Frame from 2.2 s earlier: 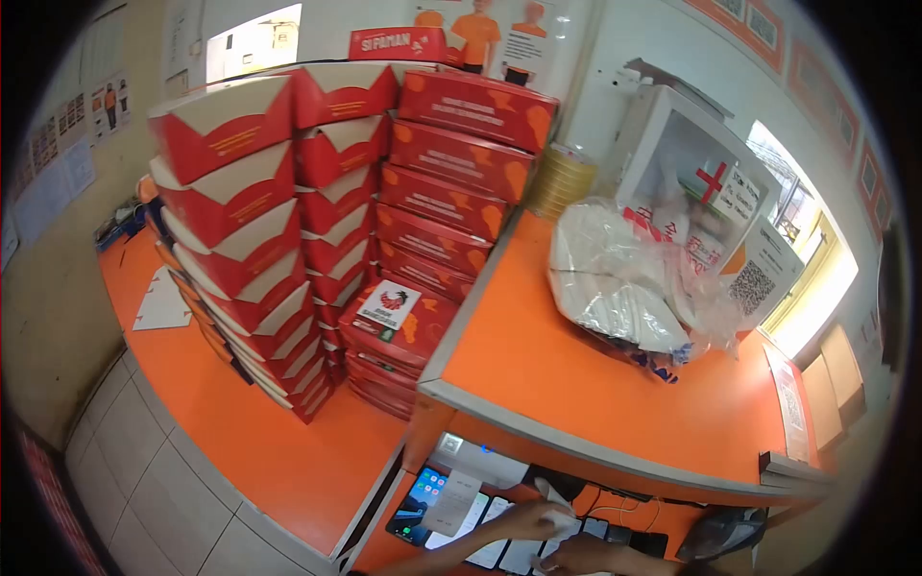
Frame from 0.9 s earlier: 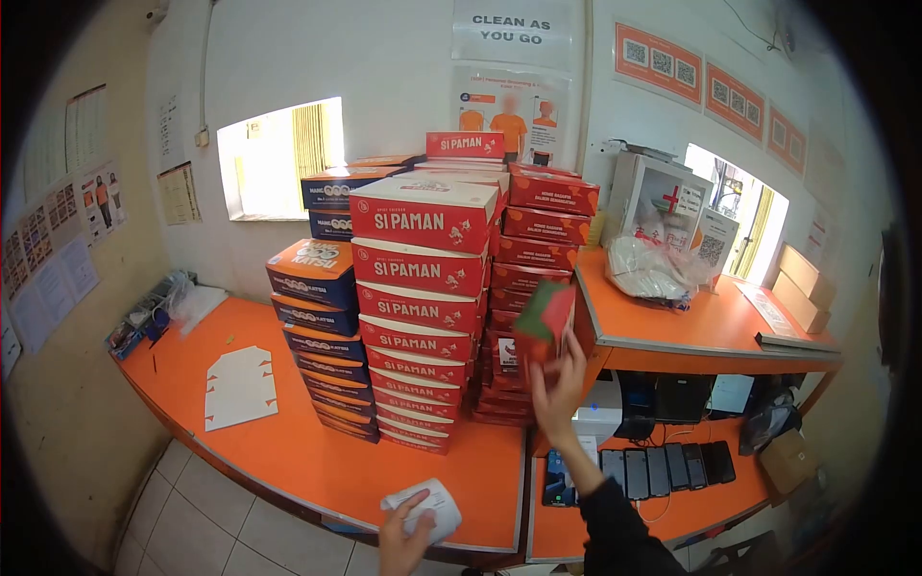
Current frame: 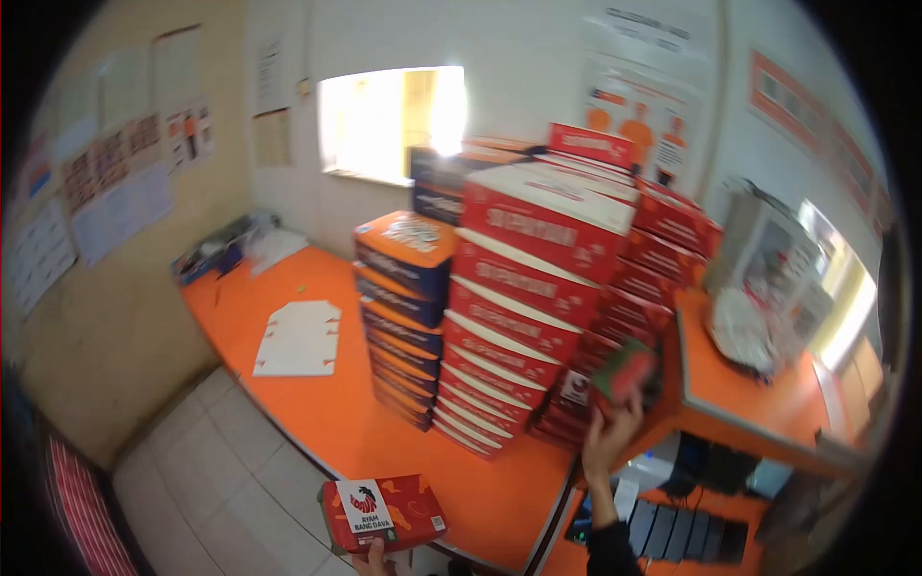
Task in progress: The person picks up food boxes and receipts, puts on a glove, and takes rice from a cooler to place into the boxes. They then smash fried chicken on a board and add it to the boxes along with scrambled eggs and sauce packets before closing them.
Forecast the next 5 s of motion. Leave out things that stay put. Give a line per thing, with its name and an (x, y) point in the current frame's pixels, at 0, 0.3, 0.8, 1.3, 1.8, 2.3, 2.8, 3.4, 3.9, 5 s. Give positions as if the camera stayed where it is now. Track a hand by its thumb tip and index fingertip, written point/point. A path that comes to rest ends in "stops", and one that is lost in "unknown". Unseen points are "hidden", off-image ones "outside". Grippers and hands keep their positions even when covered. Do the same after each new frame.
paper order receipts: (360, 548) (337, 551) hidden hidden hidden hidden hidden hidden hidden hidden
red food box: (624, 376) (372, 517) hidden hidden hidden hidden hidden hidden hidden hidden
left hand: (379, 537)/(373, 533) (394, 568)/(361, 560) unknown
right hand: (598, 406)/(613, 401) (394, 518)/(382, 480) unknown

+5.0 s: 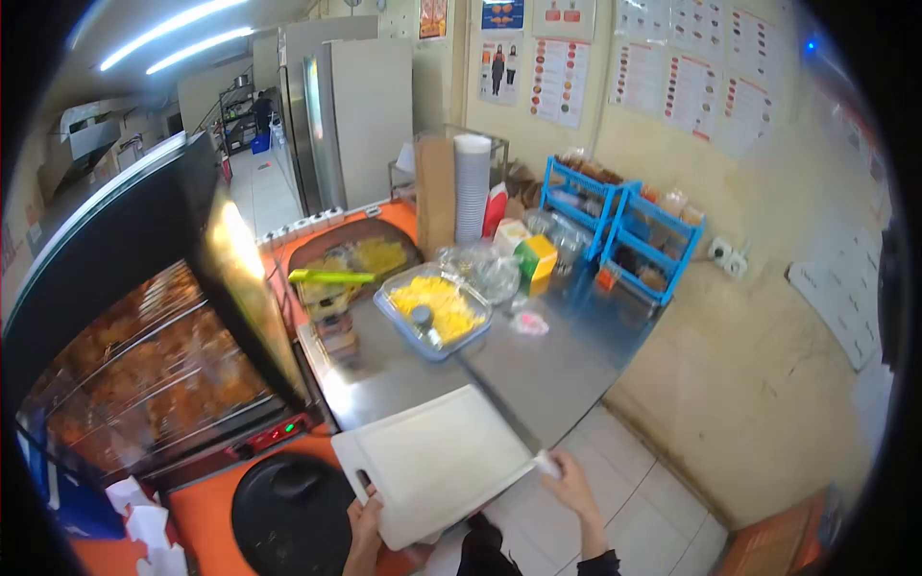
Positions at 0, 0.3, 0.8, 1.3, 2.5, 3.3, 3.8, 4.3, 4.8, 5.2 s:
paper order receipts: (336, 508) (379, 482) (319, 475) (371, 470) hidden hidden hidden hidden hidden hidden
white-handled knife: (511, 423) (465, 403) (465, 406) (465, 406) hidden hidden hidden hidden hidden hidden
white cutting board: (432, 464) (455, 423) (460, 416) (460, 416) hidden hidden hidden hidden hidden hidden
left hand: (379, 495)/(379, 481) (377, 472)/(373, 466) (307, 477)/(278, 476) (423, 464)/(398, 451) unknown
right hand: (549, 466)/(556, 447) (520, 420)/(514, 405) (530, 310)/(537, 300) (431, 434)/(404, 425) outside unknown

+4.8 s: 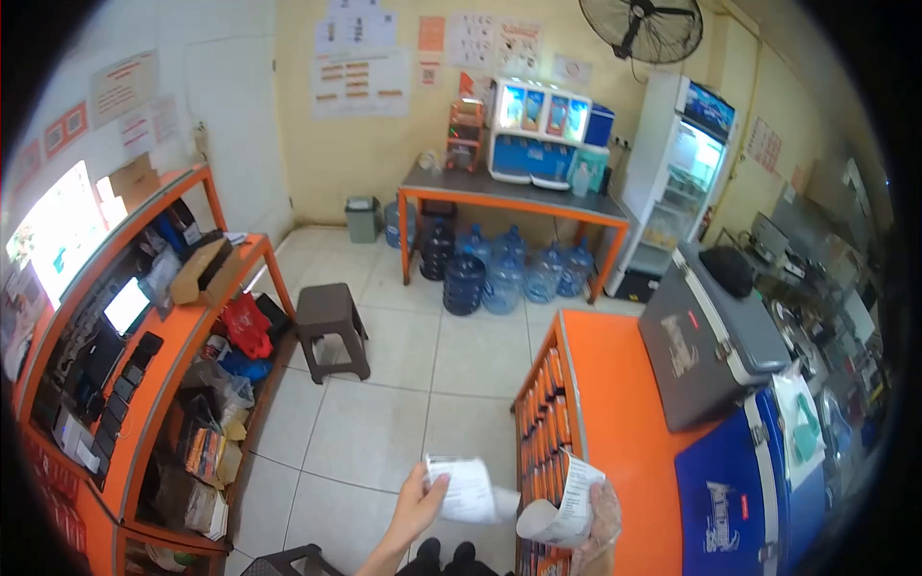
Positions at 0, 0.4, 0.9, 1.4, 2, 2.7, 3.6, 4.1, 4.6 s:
paper order receipts: (467, 490) (318, 522) (232, 503) (309, 396) (636, 494) (482, 401) (241, 457) (164, 438) (396, 364)
left hand: (440, 474)/(439, 463) (305, 516)/(296, 506) (220, 543)/(204, 530) (402, 477)/(267, 365) (627, 506)/(632, 482) (480, 406)/(477, 387) (235, 457)/(201, 447) (160, 447)/(135, 430) (373, 344)/(358, 311)
right hand: (596, 482)/(592, 472) (586, 460)/(574, 451) (622, 469)/(593, 476) (649, 501)/(657, 489) (658, 510)/(663, 506) (708, 437)/(712, 432) (569, 388)/(576, 383) (644, 422)/(649, 413) (635, 401)/(637, 390)

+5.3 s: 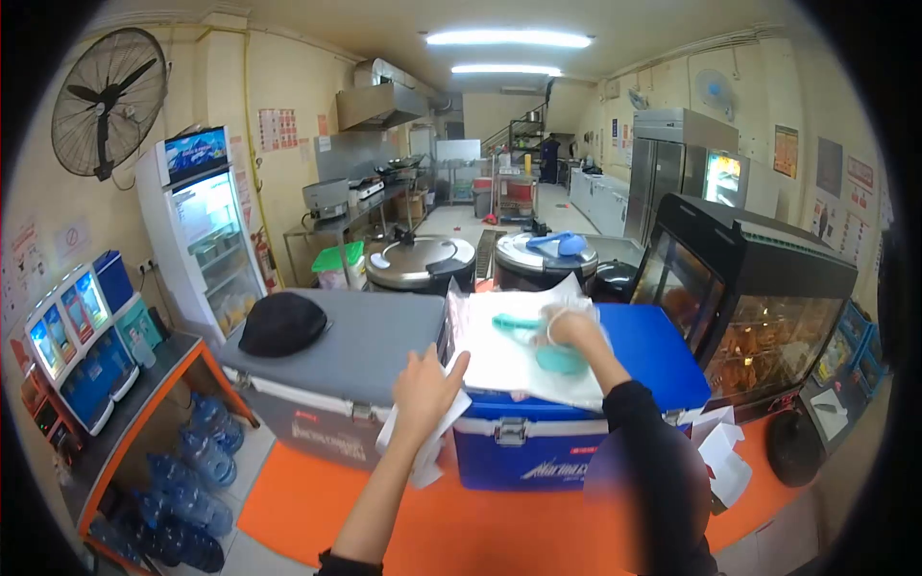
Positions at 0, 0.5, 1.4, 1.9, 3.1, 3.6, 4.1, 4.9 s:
paper order receipts: (426, 436) (426, 392) (391, 311) (386, 322) (438, 200) (440, 195) (382, 268) (268, 437)
stack of white wrapping paper: (521, 346) (523, 338) (422, 258) (423, 250) (412, 255) stops
teal rice scoop: (545, 346) (546, 336) (431, 208) (432, 247) stops
blue cooler lid: (598, 360) (598, 360) (598, 360) (598, 360) (574, 248) (579, 245) (579, 363) (579, 363)
white wrapped rice portion: hidden hidden hidden hidden hidden (496, 362) (752, 420) hidden
left hand: (466, 355)/(428, 348) (494, 337)/(467, 329) (398, 260)/(388, 259) (383, 241)/(363, 230) (508, 206)/(492, 189) (512, 209)/(497, 190) (487, 439)/(460, 409) (268, 385)/(253, 352)
right hand: (535, 333)/(545, 314) (538, 325)/(553, 322) (434, 205)/(435, 197) (448, 270)/(440, 260) (524, 408)/(519, 411) (521, 385)/(501, 385) (754, 427)/(757, 415) (453, 431)/(446, 409)

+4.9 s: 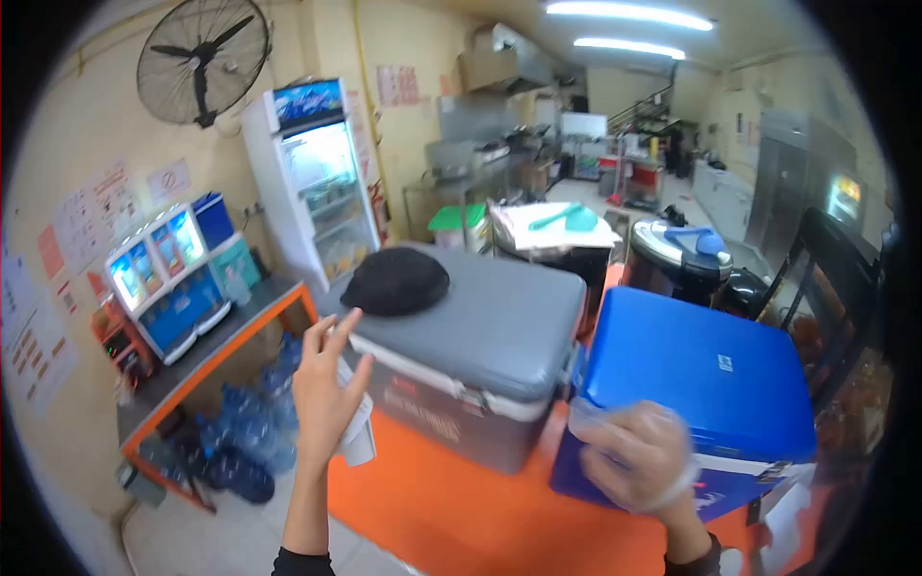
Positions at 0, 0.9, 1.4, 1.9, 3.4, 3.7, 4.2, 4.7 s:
paper order receipts: (354, 420) (340, 258) (345, 243) (333, 253) outside (788, 571) hidden hidden
red food box: (785, 530) (785, 530) (785, 530) (785, 530) (785, 530) (798, 542) (809, 530) (809, 530)
gray cooler lid: (461, 317) (459, 246) (475, 241) (480, 245) (694, 345) stops
rice portion in pink-printed wrapper: hidden hidden hidden (505, 368) hidden (848, 476) (777, 503) (777, 503)
left hand: (367, 358)/(355, 315) (386, 230)/(390, 209) (388, 230)/(393, 207) (384, 240)/(390, 215) (782, 536)/(764, 530) (788, 551)/(796, 540) (807, 541)/(803, 527) unknown
right hand: (591, 456)/(593, 430) (456, 329)/(455, 310) (481, 379)/(465, 355) (516, 395)/(505, 365) unknown

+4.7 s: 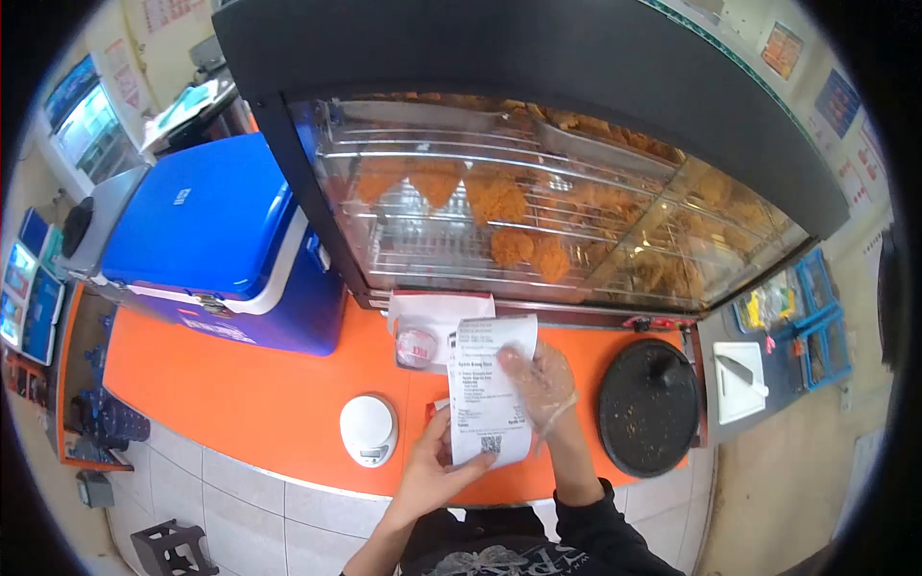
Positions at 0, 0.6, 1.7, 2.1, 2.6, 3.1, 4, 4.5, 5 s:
paper order receipts: (490, 392) (461, 410) (460, 469) (504, 471) (595, 383) (705, 270) (579, 394) (543, 399) (547, 400)
sliding glass door of the food warmer: (691, 238) (691, 238) (691, 238) (691, 238) (743, 256) (697, 237) (688, 232) stops
piece of fried chicken: hidden hidden hidden hidden hidden hidden hidden (718, 350) (695, 388)
left hand: (490, 450)/(465, 394) (428, 444)/(441, 428) (430, 435)/(446, 443) (470, 472)/(481, 455) (597, 400)/(601, 381) (702, 291)/(697, 280) (576, 417)/(573, 400) (553, 414)/(538, 405) (548, 417)/(525, 392)
right hand: (499, 350)/(492, 347) (478, 373)/(471, 361) (570, 464)/(555, 456) (536, 459)/(546, 452) (749, 302)/(761, 295) (711, 278)/(715, 268) (731, 243)/(727, 248) (696, 367)/(711, 351) (733, 239)/(737, 232)

